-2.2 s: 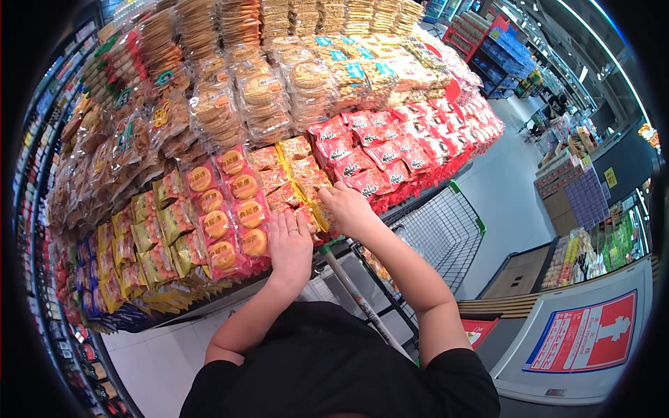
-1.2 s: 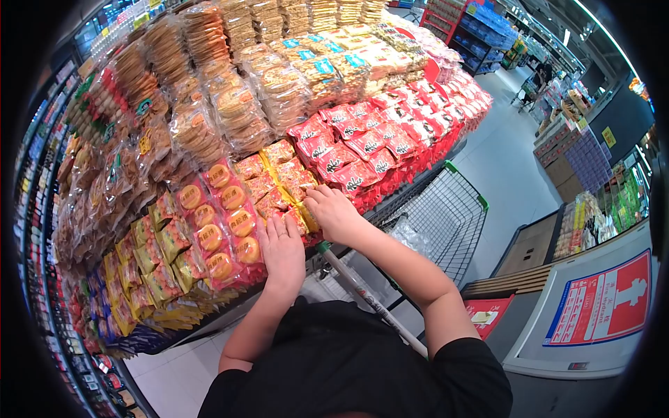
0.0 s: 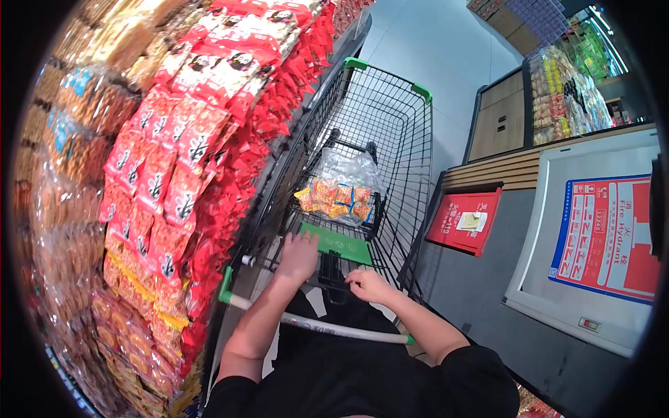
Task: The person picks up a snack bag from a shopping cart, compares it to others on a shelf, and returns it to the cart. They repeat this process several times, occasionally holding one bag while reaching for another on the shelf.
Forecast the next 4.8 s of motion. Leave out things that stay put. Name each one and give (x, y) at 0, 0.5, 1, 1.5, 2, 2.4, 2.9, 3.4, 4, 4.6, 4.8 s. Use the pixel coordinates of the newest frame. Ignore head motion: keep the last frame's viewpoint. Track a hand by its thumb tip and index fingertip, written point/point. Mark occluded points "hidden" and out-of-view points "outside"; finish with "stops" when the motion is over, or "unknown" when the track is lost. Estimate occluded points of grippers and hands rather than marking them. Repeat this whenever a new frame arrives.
yellow snack bag: (304, 196) (304, 196) (304, 196) (304, 196) (304, 196) (307, 202) (305, 208) (328, 213) (290, 319) (209, 388) (211, 390)
yellow snack bag: hidden hidden hidden hidden (327, 197) (310, 198) (308, 204) (335, 197) (279, 300) (191, 376) (199, 381)
left hand: (314, 253)/(313, 236) (340, 270)/(344, 255) (339, 274)/(342, 261) (339, 274)/(341, 261) (340, 276)/(342, 263) (341, 276)/(342, 265) (341, 278)/(340, 271) (340, 282)/(342, 273) (262, 311)/(285, 287) (228, 393)/(202, 358) (239, 399)/(211, 366)
right hand: (353, 285)/(349, 281) (341, 206)/(343, 195) (342, 207)/(349, 205) (323, 192)/(319, 182) (331, 200)/(334, 194) (303, 208)/(313, 200) (298, 216)/(313, 210) (332, 204)/(331, 205) (292, 335)/(283, 309) (220, 403)/(213, 393) (222, 403)/(218, 395)

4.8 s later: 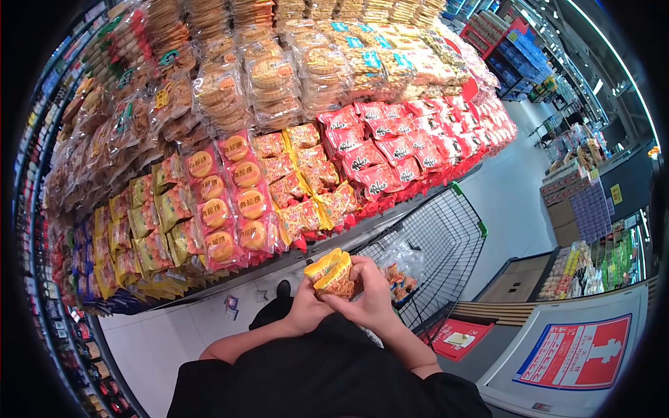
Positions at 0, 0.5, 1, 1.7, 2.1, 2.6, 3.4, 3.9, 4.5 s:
yellow snack bag: (336, 277) (332, 264) (338, 270) (351, 270) (347, 264) (328, 212) (266, 143) stops
yellow snack bag: (322, 265) (310, 259) (306, 260) (315, 267) (312, 266) (313, 273) (301, 284) (300, 277) (296, 248)
left hand: (345, 301)/(337, 264) (325, 286)/(327, 254) (309, 265)/(324, 251) (328, 275)/(330, 254) (324, 274)/(324, 251) (313, 278)/(320, 257) (297, 291)/(305, 272) (297, 283)/(305, 261) (286, 260)/(296, 235)
right hand: (327, 296)/(354, 279) (338, 282)/(348, 258) (340, 286)/(352, 254) (375, 251)/(354, 257) (364, 260)/(372, 244) (345, 221)/(342, 206) (272, 147)/(262, 140) (287, 154)/(267, 135) (300, 275)/(310, 243)

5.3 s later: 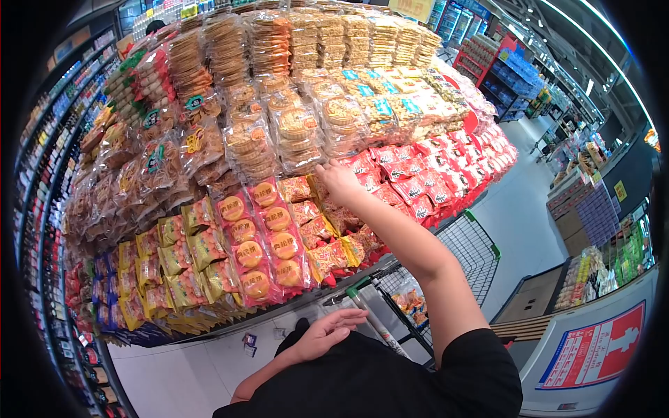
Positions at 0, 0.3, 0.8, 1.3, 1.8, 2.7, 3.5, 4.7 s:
orange snack bag with red edge: hidden hidden hidden hidden hidden (411, 296) (416, 281) (416, 281)
left hand: (349, 330)/(362, 311) (348, 331)/(360, 314) (352, 335)/(365, 319) (365, 335)/(376, 322) (409, 317)/(417, 306) (410, 304)/(412, 299) stops
right hand: (333, 189)/(323, 173) (336, 193)/(328, 171) (316, 215)/(304, 202) (336, 212)/(319, 194) (480, 270)/(481, 263) (412, 298)/(415, 301) (396, 302)/(398, 308) (398, 304)/(406, 305)

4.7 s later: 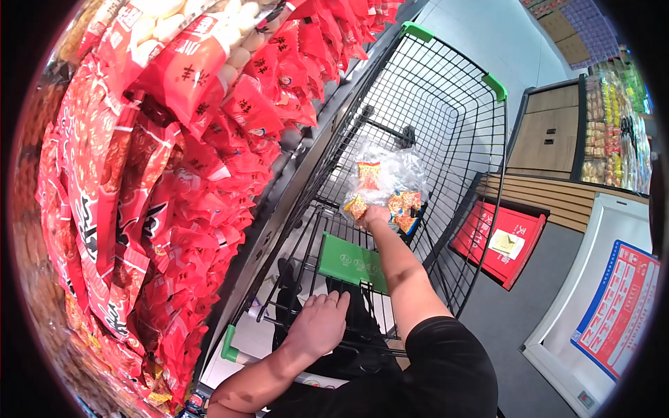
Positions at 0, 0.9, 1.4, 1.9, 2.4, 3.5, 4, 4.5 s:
yellow snack bag: (356, 207) (391, 282) (313, 278) (311, 279) (328, 291) outside outside outside
yellow snack bag: (346, 210) (346, 210) (346, 210) (331, 191) (327, 198) outside (122, 413) (119, 392)
left hand: (340, 318)/(343, 295) (362, 323)/(355, 284) (314, 281)/(319, 269) (309, 282)/(314, 270) (326, 293)/(334, 281) outside outside outside
right hand: (357, 225)/(372, 215) (402, 290)/(417, 299) (352, 231)/(361, 223) (335, 203)/(341, 197) (322, 201)/(339, 197) unknown

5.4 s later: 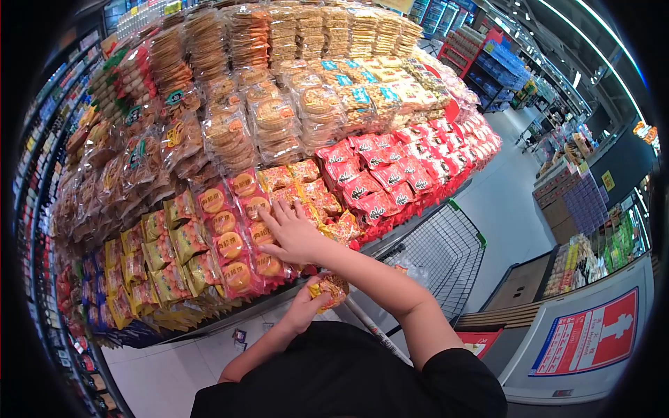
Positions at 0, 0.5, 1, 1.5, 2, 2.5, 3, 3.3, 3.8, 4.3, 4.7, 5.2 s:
yellow snack bag: (328, 292) (323, 292) (319, 283) (319, 271) (330, 248) (299, 249) (301, 242) (298, 237) (302, 244) stops
orange snack bag with red edge: (399, 273) (399, 273) (399, 273) (399, 273) (399, 273) (399, 273) (399, 273) (399, 273) (399, 273) (399, 273) (398, 270) (420, 267)
left hand: (331, 294)/(333, 274) (321, 296)/(324, 274) (307, 274)/(326, 266) (298, 272)/(312, 259) (330, 302)/(328, 275) (316, 296)/(323, 283) (308, 268)/(307, 252) (313, 271)/(309, 251) (338, 254)/(341, 233) (366, 300)/(376, 285) (369, 298)/(371, 283) (371, 293)/(376, 280)
right hand: (262, 247)/(264, 208) (268, 228)/(266, 187) (334, 300)/(331, 271) (342, 275)/(343, 262) (326, 275)/(337, 256) (322, 264)/(308, 243) (313, 268)/(308, 237) (312, 272)/(312, 237) (414, 286)/(415, 271) (413, 269)/(412, 271) (395, 270)/(398, 276) (414, 266)/(420, 268)

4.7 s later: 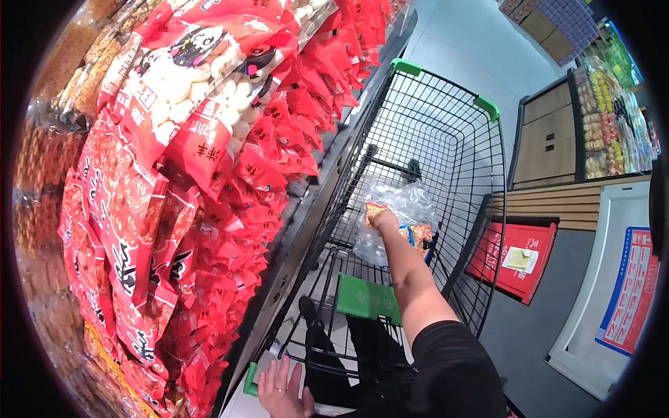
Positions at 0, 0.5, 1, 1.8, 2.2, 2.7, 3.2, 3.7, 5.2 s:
orange snack bag with red edge: (374, 212) (400, 208) outside hidden hidden hidden outside outside outside
left hand: (305, 388)/(297, 363) (299, 389)/(296, 368) outside outside outside/(146, 416) outside/(150, 405) outside/(125, 409) outside/(129, 405) outside/(132, 413)
right hand: (368, 217)/(379, 219) (389, 211)/(402, 206) outside unknown

